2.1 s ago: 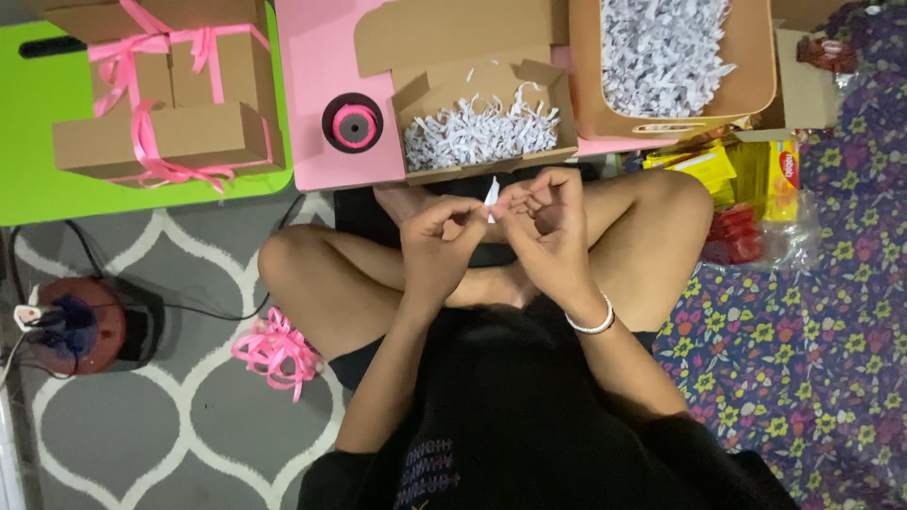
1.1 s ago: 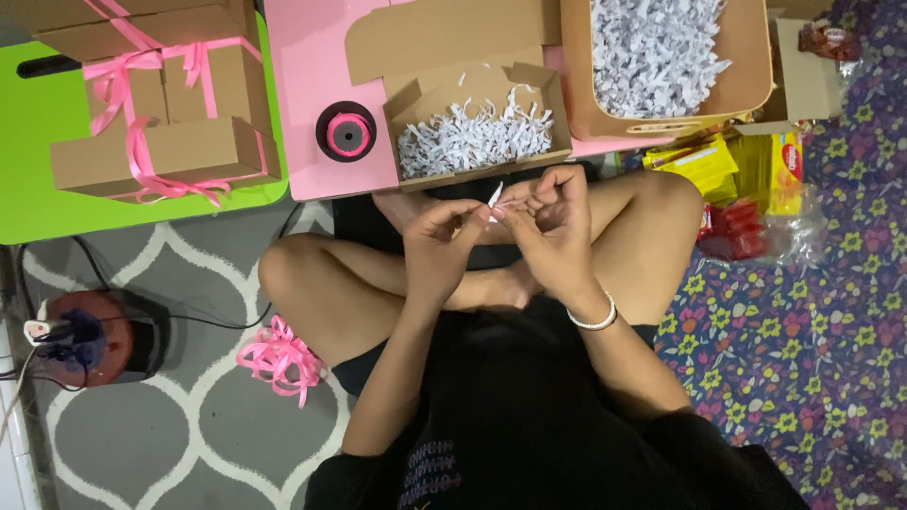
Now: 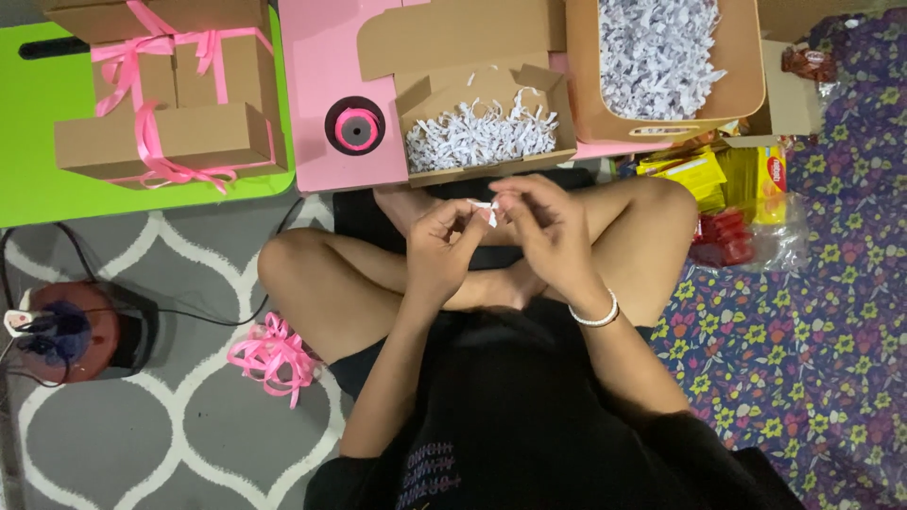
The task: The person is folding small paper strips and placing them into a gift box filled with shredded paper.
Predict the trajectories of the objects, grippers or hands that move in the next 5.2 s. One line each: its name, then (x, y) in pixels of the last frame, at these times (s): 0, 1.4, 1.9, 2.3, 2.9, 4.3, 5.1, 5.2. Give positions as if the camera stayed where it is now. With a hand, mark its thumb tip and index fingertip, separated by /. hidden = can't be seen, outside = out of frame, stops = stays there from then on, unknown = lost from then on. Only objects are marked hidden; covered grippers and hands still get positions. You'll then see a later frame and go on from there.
small folded white paper strip: (488, 211) (485, 199) (465, 197) (472, 191) (488, 203) hidden hidden hidden
left hand: (485, 216)/(489, 216) (484, 203)/(484, 197) (461, 198)/(466, 197) (474, 196)/(473, 187) (477, 201)/(484, 201) (460, 144)/(449, 119) (456, 131)/(454, 108) (457, 140)/(454, 86)
right hand: (501, 200)/(489, 190) (494, 201)/(504, 194) (498, 183)/(526, 185) (496, 171)/(496, 162) (496, 195)/(522, 200) (475, 97)/(462, 68) (479, 124)/(466, 115) (488, 123)/(473, 103)

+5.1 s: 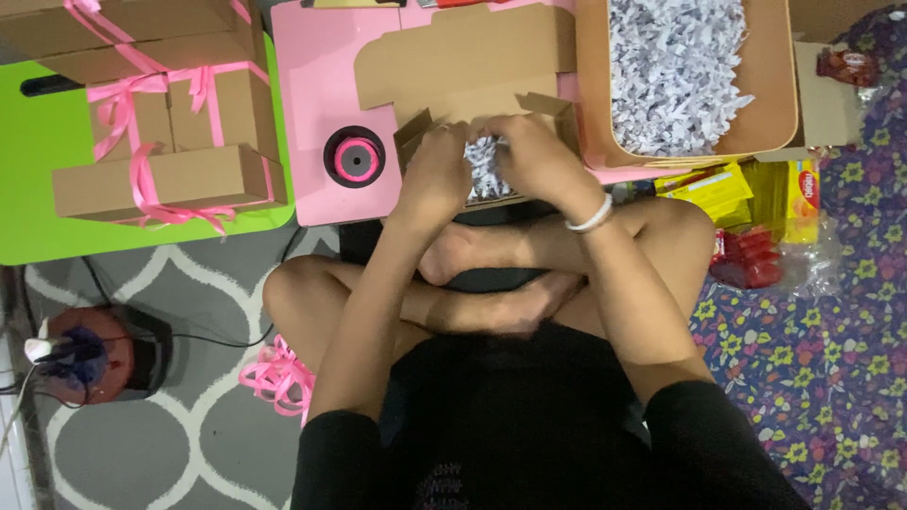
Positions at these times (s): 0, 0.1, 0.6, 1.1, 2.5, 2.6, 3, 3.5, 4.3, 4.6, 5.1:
open brown cardboard gift box: (478, 111) (478, 111) (478, 111) (478, 111) (457, 126) (455, 123) (450, 130) (454, 128) (465, 132) (465, 131) (484, 136)
tan plastic basket of shredded paper: (685, 79) (685, 79) (685, 79) (685, 79) (685, 79) (685, 79) (685, 79) (685, 79) (685, 79) (685, 79) (691, 51)
small heap of white shredded paper: (483, 164) (487, 161) (491, 173) (480, 166) (471, 200) stops
left hand: (470, 159)/(468, 134) (469, 172)/(467, 116) (478, 168)/(476, 140) (447, 177)/(445, 150) (416, 100)/(369, 67) (392, 81)/(341, 60) (400, 83)/(364, 67) (389, 79)/(382, 79) (437, 108)/(384, 55) (439, 106)/(381, 53) (474, 132)/(402, 68)
right hand: (493, 155)/(480, 144) (501, 158)/(486, 136) (497, 172)/(484, 140) (491, 168)/(494, 148) (524, 129)/(527, 102) (532, 129)/(529, 102) (514, 119)/(514, 107) (492, 126)/(538, 56) (503, 119)/(551, 63) (523, 121)/(546, 83) (597, 143)/(601, 150)

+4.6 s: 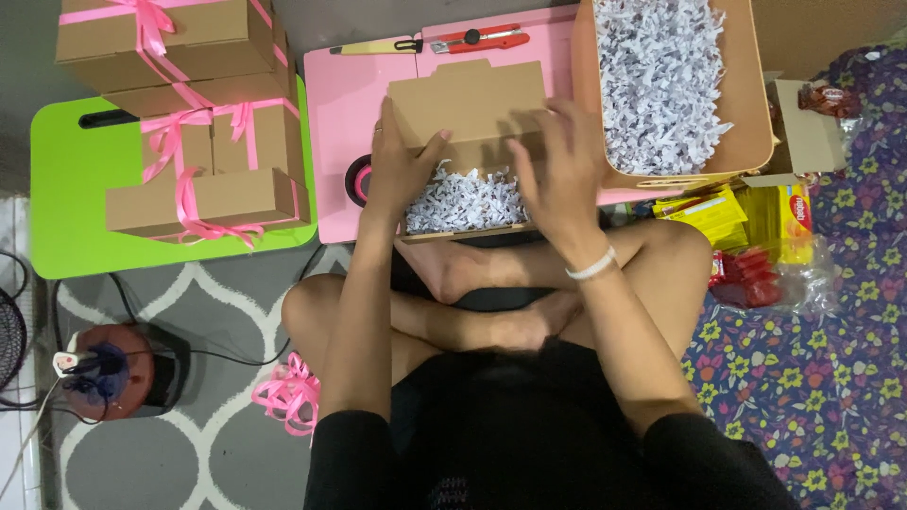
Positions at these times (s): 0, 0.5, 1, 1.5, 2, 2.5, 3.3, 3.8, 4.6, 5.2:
open brown cardboard gift box: (468, 159) (484, 162) (488, 162) (488, 162) (490, 173) (494, 152) (482, 138) (487, 129) stops
tan plastic basket of shredded paper: (670, 92) (671, 83) (666, 79) (673, 79) (678, 70) (672, 83) (655, 90) (655, 87) (664, 84) (658, 95)
left hand: (444, 137)/(393, 92) (477, 159)/(411, 105) (476, 167)/(413, 112) (477, 168)/(411, 112) (471, 177)/(426, 144) (481, 145)/(416, 98) (454, 110)/(390, 73) (460, 208)/(400, 172) (431, 213)/(401, 173) (428, 213)/(392, 180)
right hand: (519, 145)/(537, 111) (588, 165)/(592, 171) (609, 165)/(608, 158) (645, 164)/(647, 161) (677, 172)/(670, 163) (624, 172)/(618, 179) (583, 181)/(598, 144) (595, 181)/(595, 166) (602, 184)/(583, 167) (688, 148)/(687, 123)

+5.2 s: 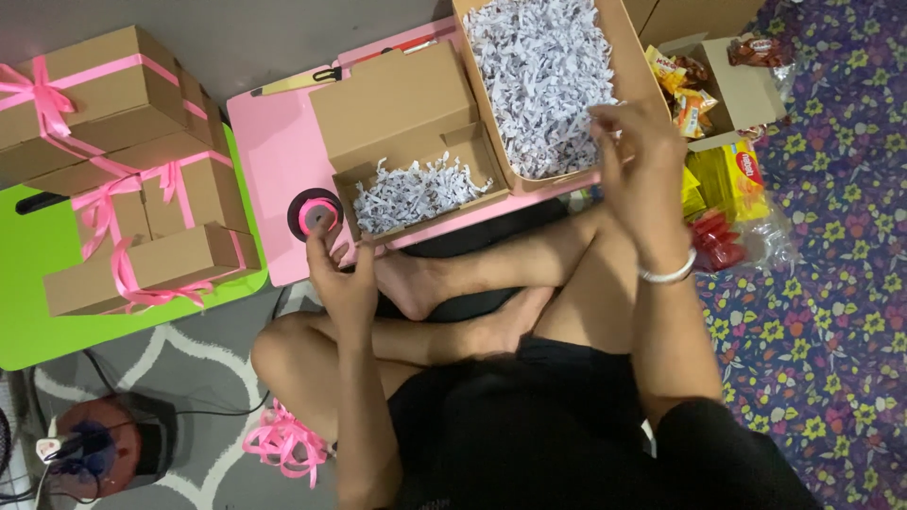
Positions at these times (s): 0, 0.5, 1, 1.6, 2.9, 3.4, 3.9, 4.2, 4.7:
crumpled white paper scrap: hidden hidden (610, 40) (502, 186) hidden hidden hidden (418, 360) (502, 117)
left hand: (370, 240)/(328, 215) (382, 254)/(341, 233) (436, 262)/(428, 246) (500, 233)/(487, 197) (515, 382)/(498, 284) (449, 332)/(417, 291) (348, 290)/(387, 256) (361, 283)/(400, 261) (429, 274)/(436, 256)
right hand: (595, 136)/(587, 113) (593, 120)/(595, 121) (615, 45)/(621, 36) (505, 188)/(505, 183) (521, 281)/(461, 233) (449, 375)/(406, 270) (430, 397)/(400, 377) (433, 352)/(415, 341) (478, 114)/(464, 98)

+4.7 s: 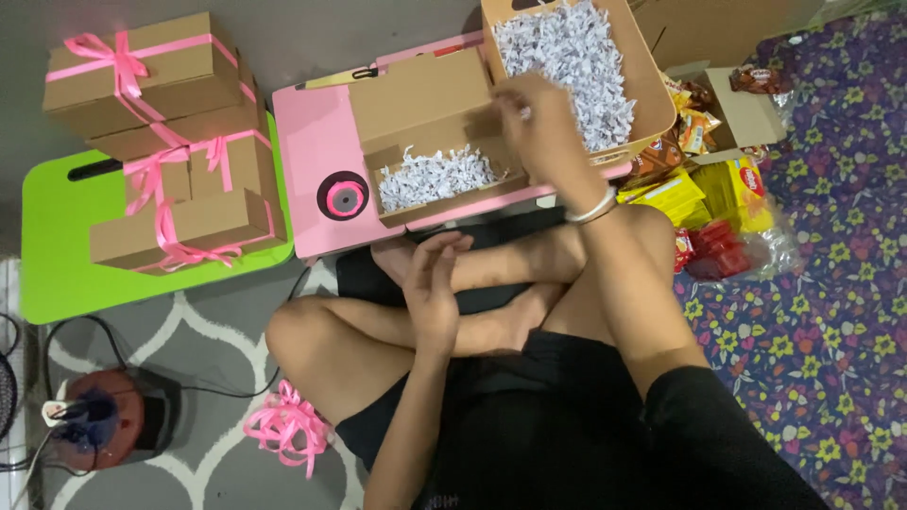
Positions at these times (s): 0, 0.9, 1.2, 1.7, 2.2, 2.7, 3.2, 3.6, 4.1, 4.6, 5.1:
long white paper strip: hidden hidden hidden hidden hidden (618, 124) (537, 191) (508, 241) (471, 269) (483, 286) (482, 304)
left hand: (449, 250)/(457, 235) (520, 257)/(525, 251) (538, 184)/(529, 153) (554, 65)/(546, 43) (528, 69)/(528, 51) (601, 113)/(603, 83) (523, 195)/(528, 182) (508, 264)/(502, 245) (451, 277)/(457, 279) (472, 298)/(477, 302) (470, 313)/(475, 314)
right hand: (503, 109)/(492, 94) (571, 75)/(581, 76) (579, 74)/(572, 68) (595, 80)/(584, 71) (654, 61)/(649, 51) (602, 134)/(611, 106) (554, 192)/(560, 174) (520, 225)/(527, 210) (532, 268)/(525, 256) (505, 288)/(505, 279) (515, 298)/(517, 281)

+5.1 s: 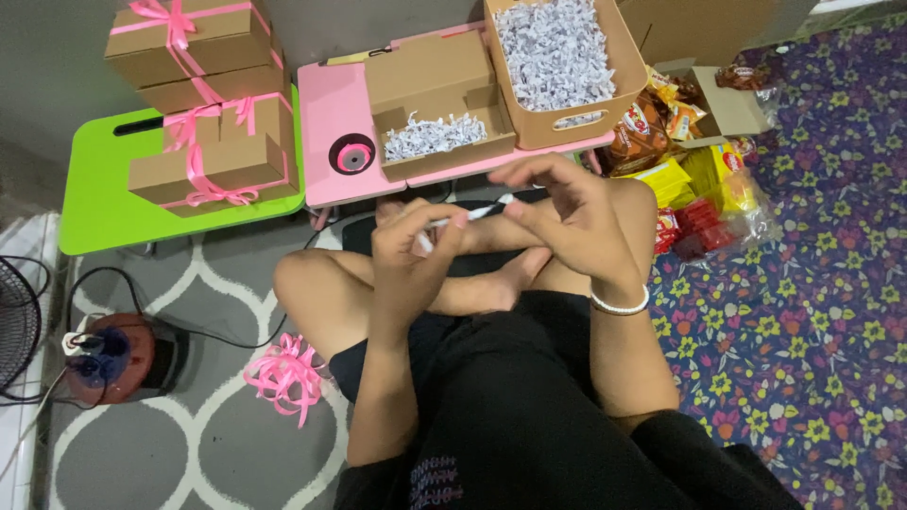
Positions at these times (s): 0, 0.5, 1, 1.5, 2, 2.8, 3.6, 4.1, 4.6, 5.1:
long white paper strip: (475, 214) (477, 226) (456, 203) (463, 196) (495, 192) (479, 235) (478, 270) (467, 268) (471, 244) (466, 242)
left hand: (465, 221)/(469, 220) (466, 226)/(467, 223) (412, 201)/(428, 209) (394, 204)/(395, 202) (427, 219)/(419, 214) (480, 220)/(477, 206) (476, 237)/(483, 239) (458, 225)/(469, 221) (465, 231)/(474, 219) (462, 226)/(450, 200)
right hand: (503, 211)/(505, 196) (492, 234)/(491, 227) (504, 210)/(501, 201) (539, 192)/(545, 182) (570, 161)/(593, 147) (483, 218)/(481, 199) (482, 219)/(476, 214) (540, 136)/(527, 136) (545, 44)/(548, 35) (473, 218)/(464, 205)

